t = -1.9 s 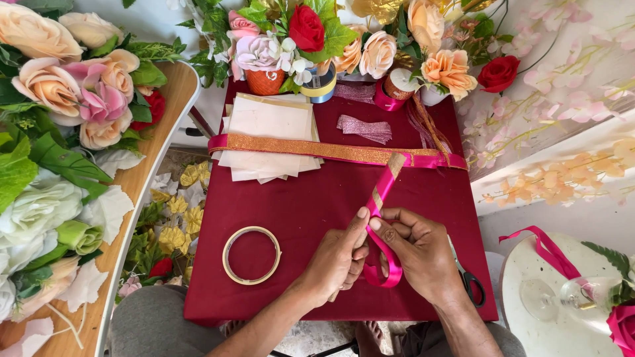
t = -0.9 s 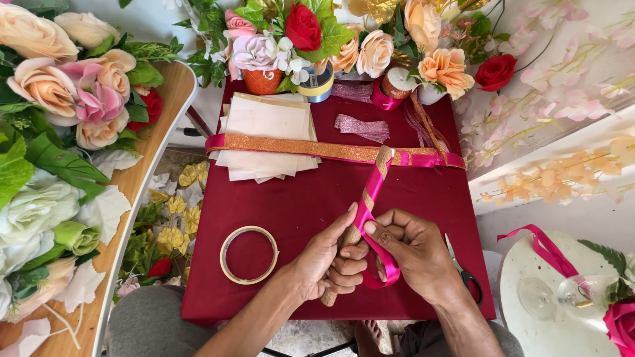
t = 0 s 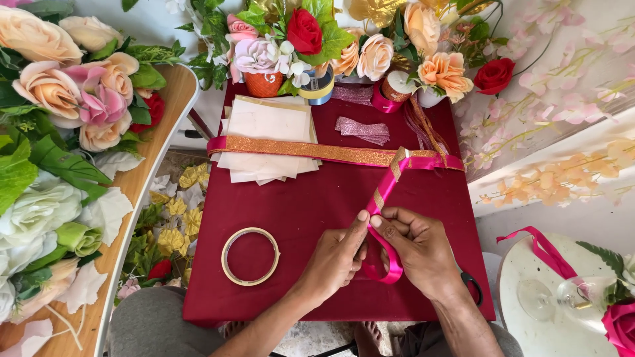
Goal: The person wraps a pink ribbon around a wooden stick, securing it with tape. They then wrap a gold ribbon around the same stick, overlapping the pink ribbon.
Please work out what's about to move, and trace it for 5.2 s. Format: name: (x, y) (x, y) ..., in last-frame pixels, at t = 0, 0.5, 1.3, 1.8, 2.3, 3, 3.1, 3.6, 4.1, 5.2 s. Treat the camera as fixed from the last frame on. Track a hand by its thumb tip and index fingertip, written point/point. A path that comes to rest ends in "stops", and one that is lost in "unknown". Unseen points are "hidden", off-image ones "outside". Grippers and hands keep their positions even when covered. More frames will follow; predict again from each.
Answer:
wooden stick: (369, 218) (359, 211) (359, 213) (362, 214) (371, 211) (357, 200) (358, 200) (359, 201) (364, 206) (359, 194)
pink satin ribbon: (376, 230) (367, 221) (364, 220) (364, 219) (372, 214) (360, 208) (361, 208) (361, 207) (363, 213) (359, 201)
left hand: (365, 213)/(357, 257) (354, 204)/(345, 248) (353, 203)/(344, 252) (353, 210)/(342, 256) (357, 211)/(361, 261) (349, 202)/(340, 245) (349, 201)/(342, 246) (348, 199)/(343, 247) (352, 205)/(339, 253) (349, 203)/(344, 245)

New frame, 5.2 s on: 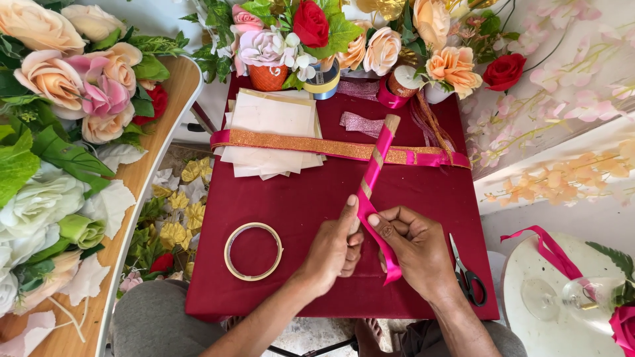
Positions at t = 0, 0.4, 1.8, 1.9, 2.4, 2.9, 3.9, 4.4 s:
wooden stick: (364, 190) (365, 191) (382, 195) (381, 194) (379, 196) (367, 185) (378, 190) (383, 187)
pink satin ribbon: (364, 198) (364, 199) (383, 195) (381, 194) (379, 195) (368, 184) (378, 190) (383, 187)
left hand: (353, 199)/(347, 242) (354, 195)/(345, 241) (366, 209)/(369, 259) (369, 210)/(359, 255) (367, 207)/(347, 249) (356, 197)/(344, 242) (358, 205)/(344, 255) (364, 208)/(359, 254)

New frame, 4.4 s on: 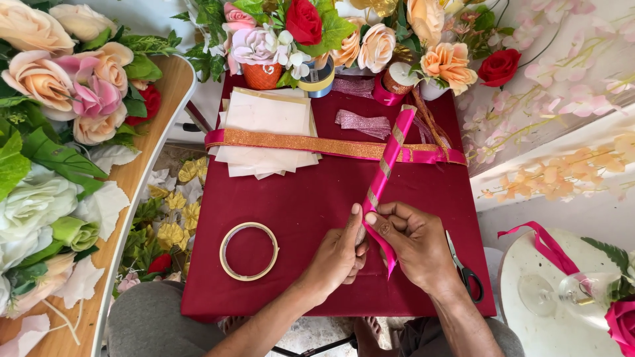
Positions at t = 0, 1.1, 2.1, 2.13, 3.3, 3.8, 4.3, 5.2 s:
wooden stick: (377, 184) (363, 177) (379, 177) (379, 177) (366, 175) (374, 173) (359, 185) (321, 168)
pink satin ribbon: (377, 184) (363, 177) (378, 180) (378, 180) (365, 178) (372, 181) (359, 188) (321, 168)
left hand: (359, 206)/(355, 252) (344, 193)/(340, 243) (352, 199)/(364, 253) (354, 201)/(363, 253) (342, 198)/(342, 247) (351, 199)/(342, 251) (362, 236)/(363, 230) (352, 203)/(356, 205)
right hand: (369, 221)/(362, 217) (363, 222)/(360, 229) (366, 224)/(357, 223) (367, 223)/(357, 222) (362, 225)/(358, 232) (365, 231)/(353, 229) (361, 239)/(350, 239) (374, 203)/(368, 203)

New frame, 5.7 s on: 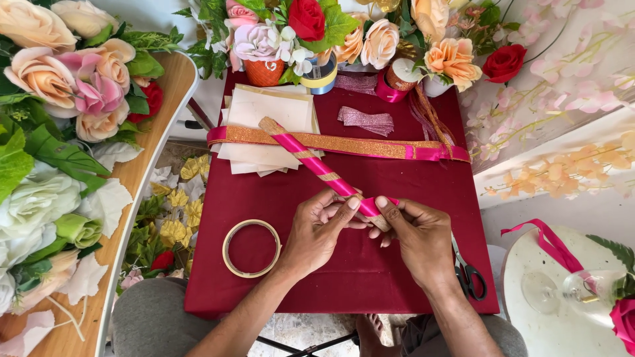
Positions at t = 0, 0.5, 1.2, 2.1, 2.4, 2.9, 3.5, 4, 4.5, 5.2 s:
wooden stick: (325, 174) (323, 185) (316, 189) (310, 192) (312, 196) (311, 197) (306, 198) (301, 200) (299, 203) (297, 208)
pink satin ribbon: (323, 172) (321, 183) (316, 189) (310, 192) (312, 196) (311, 197) (308, 199) (305, 202) (303, 204) (301, 209)
left hand: (358, 203)/(364, 195) (357, 195)/(364, 196) (353, 200)/(358, 203) (353, 196)/(355, 199) (352, 200)/(355, 200) (367, 212)/(364, 199) (366, 218)/(363, 203) (362, 222)/(360, 202) (360, 224)/(358, 201) (371, 231)/(364, 211)
right hand: (380, 201)/(374, 209) (379, 202)/(375, 209) (378, 202)/(372, 212) (372, 207)/(370, 211) (375, 210)/(372, 210) (374, 212)/(375, 212) (375, 208)/(374, 207) (371, 213)/(370, 204) (371, 217)/(370, 206) (372, 219)/(368, 209)

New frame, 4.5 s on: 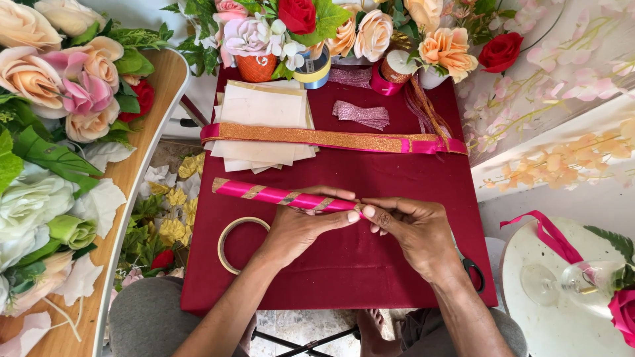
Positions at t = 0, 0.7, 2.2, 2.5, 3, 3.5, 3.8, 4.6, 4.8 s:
wooden stick: (294, 199) (292, 205) (304, 215) (292, 211) (290, 206) stops
pink satin ribbon: (298, 200) (296, 206) (303, 214) (287, 209) (294, 207) stops
small piece of clear tape: hidden hidden outside outside (387, 216) (365, 223) stops
left hand: (356, 219)/(353, 196) (367, 226)/(360, 206) (353, 229)/(347, 219) (360, 235)/(355, 223) (356, 225)/(352, 210) stops
right hand: (367, 212)/(366, 202) (367, 215)/(364, 204) outside outside (397, 217)/(397, 216) (370, 221)/(367, 221) (371, 224)/(367, 223) (368, 226)/(367, 221) (370, 230)/(376, 201)

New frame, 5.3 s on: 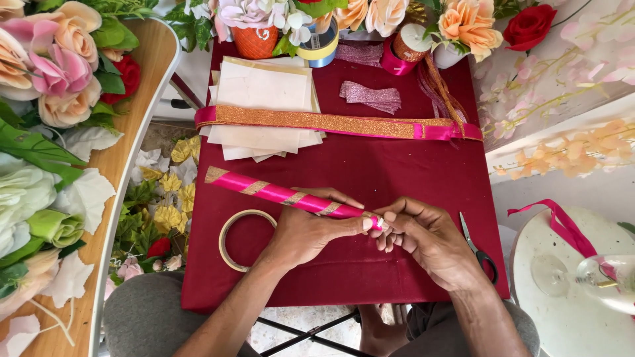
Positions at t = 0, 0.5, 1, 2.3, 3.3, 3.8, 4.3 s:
wooden stick: (297, 199) (298, 197) (278, 176) (230, 189) (233, 194) (287, 232) (301, 237)
pink satin ribbon: (301, 200) (300, 198) (281, 178) (230, 189) (233, 194) (287, 232) (303, 231)
gold glitter ribbon: (330, 123) (330, 123) (330, 123) (297, 113) (311, 97) (363, 229) (362, 269)
left hand: (367, 227)/(361, 210) (364, 230)/(358, 214) (219, 144)/(267, 148) (202, 116)/(241, 137) (222, 117)/(254, 138) (332, 189)/(323, 194) (358, 215)/(331, 230)
right hand: (387, 217)/(373, 218) (380, 229)/(375, 228) (355, 233)/(350, 223) (273, 114)/(277, 104) (290, 90)/(292, 83) (349, 221)/(352, 209) (400, 322)/(385, 285)

